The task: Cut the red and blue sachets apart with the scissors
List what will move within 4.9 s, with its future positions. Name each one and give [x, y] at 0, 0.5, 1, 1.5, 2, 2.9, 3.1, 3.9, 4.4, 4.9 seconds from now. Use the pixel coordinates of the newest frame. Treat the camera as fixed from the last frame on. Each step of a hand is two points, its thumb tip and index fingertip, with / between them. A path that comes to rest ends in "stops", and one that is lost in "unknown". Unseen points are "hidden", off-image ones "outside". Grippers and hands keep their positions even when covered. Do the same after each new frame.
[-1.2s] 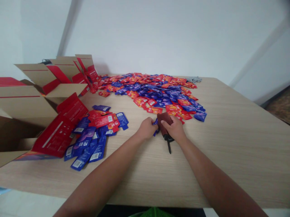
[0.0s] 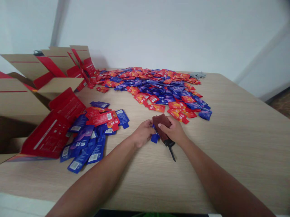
brown folded umbrella with black strap: [163, 129] [165, 126] [162, 132] [166, 125] [160, 132] [161, 132] [163, 128] [162, 130] [167, 126] [169, 124]
right hand: [160, 125]/[162, 123] [163, 121]/[166, 121] [158, 128]/[160, 126] [164, 120]/[166, 121] [157, 129]/[158, 127] [158, 129]/[158, 127] [162, 123]/[164, 124] [160, 125]/[162, 125] [164, 121]/[166, 121] [166, 119]/[168, 119]

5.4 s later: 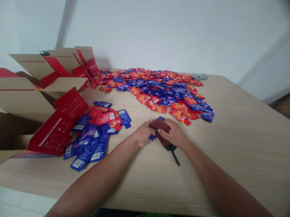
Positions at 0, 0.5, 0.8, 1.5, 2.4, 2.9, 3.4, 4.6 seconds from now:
brown folded umbrella with black strap: [164, 133] [170, 126] [163, 133] [168, 127] [173, 124] [169, 132] [163, 134] [164, 138]
blue sachet: [155, 131] [158, 128] [155, 130] [157, 128] [160, 129] [155, 127] [155, 137] [156, 129]
left hand: [156, 136]/[163, 122] [157, 136]/[164, 121] [155, 136]/[163, 122] [156, 136]/[163, 124] [161, 138]/[166, 126] [152, 126]/[155, 119] [161, 124]/[163, 125] [151, 117]/[161, 123]
right hand: [160, 129]/[162, 128] [167, 121]/[170, 121] [160, 129]/[161, 127] [164, 123]/[167, 123] [169, 119]/[172, 119] [164, 127]/[164, 124] [160, 127]/[160, 123] [158, 137]/[156, 131]

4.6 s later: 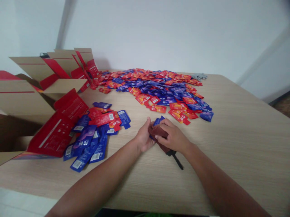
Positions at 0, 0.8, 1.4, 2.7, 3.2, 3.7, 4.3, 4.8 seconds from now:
brown folded umbrella with black strap: [163, 138] [164, 136] [169, 129] [164, 138] [169, 131] [164, 138] [167, 133] [163, 138]
left hand: [150, 117]/[160, 123] [152, 119]/[162, 124] [155, 119]/[165, 124] [153, 119]/[163, 124] [154, 119]/[164, 123] [154, 119]/[163, 124] [152, 118]/[163, 123] [151, 118]/[162, 122]
right hand: [157, 137]/[156, 131] [157, 134]/[155, 125] [164, 123]/[165, 119] [157, 135]/[156, 130] [163, 124]/[164, 122] [157, 134]/[157, 131] [160, 129]/[161, 125] [156, 134]/[156, 128]

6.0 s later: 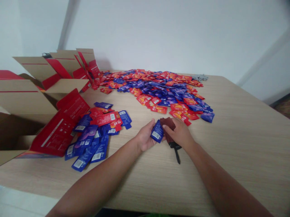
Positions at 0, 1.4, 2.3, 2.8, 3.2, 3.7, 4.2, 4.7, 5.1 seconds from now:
blue sachet: [158, 131] [160, 135] [112, 124] [116, 129] stops
red-orange sachet: [160, 109] [160, 109] [160, 109] [160, 109] [161, 114] [152, 124] [159, 125] [160, 129] [158, 131]
left hand: [155, 120]/[164, 124] [164, 126]/[168, 125] [113, 114]/[111, 112] [156, 115]/[158, 107] [164, 115]/[162, 115] [156, 127]/[149, 121] [162, 125]/[163, 121] [158, 120]/[165, 121] [157, 117]/[163, 123]
right hand: [165, 125]/[167, 123] [166, 123]/[168, 123] [166, 123]/[169, 122] [167, 122]/[169, 121] [167, 122]/[169, 121] [167, 122]/[170, 121] [162, 130]/[164, 126] [167, 122]/[169, 121] [160, 132]/[162, 129]

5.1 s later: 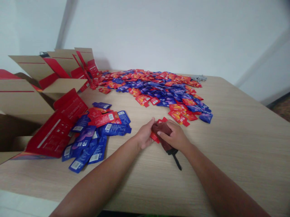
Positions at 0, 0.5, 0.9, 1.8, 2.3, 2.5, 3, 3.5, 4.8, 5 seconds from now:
brown folded umbrella with black strap: [165, 137] [166, 134] [166, 134] [167, 133] [167, 134] [167, 133] [165, 136] [165, 136] [169, 131] [167, 133]
right hand: [159, 133]/[161, 130] [160, 129]/[164, 129] [161, 127]/[164, 128] [162, 126]/[166, 127] [161, 127]/[164, 127] [162, 126]/[165, 127] [159, 130]/[162, 129] [159, 131]/[161, 128] [164, 124]/[167, 124] [162, 126]/[166, 126]

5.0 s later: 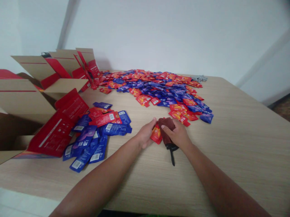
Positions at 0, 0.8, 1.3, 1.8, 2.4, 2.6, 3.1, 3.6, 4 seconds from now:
brown folded umbrella with black strap: [168, 133] [167, 134] [168, 133] [167, 134] [174, 127] [175, 126] [174, 128] [163, 138] [168, 132]
red-orange sachet: [157, 133] [157, 134] [157, 133] [156, 134] [157, 129] [153, 124] [156, 127] [157, 125] [157, 130]
left hand: [157, 119]/[165, 122] [158, 118]/[165, 123] [158, 119]/[165, 122] [158, 118]/[165, 123] [157, 119]/[164, 121] [149, 116]/[158, 117] [157, 123]/[157, 121] [156, 120]/[160, 124] [157, 118]/[165, 122]
right hand: [163, 126]/[166, 126] [162, 128]/[165, 128] [162, 126]/[165, 125] [162, 128]/[165, 127] [171, 119]/[173, 119] [173, 118]/[175, 119] [172, 119]/[174, 120] [157, 133]/[159, 130] [163, 124]/[166, 123]

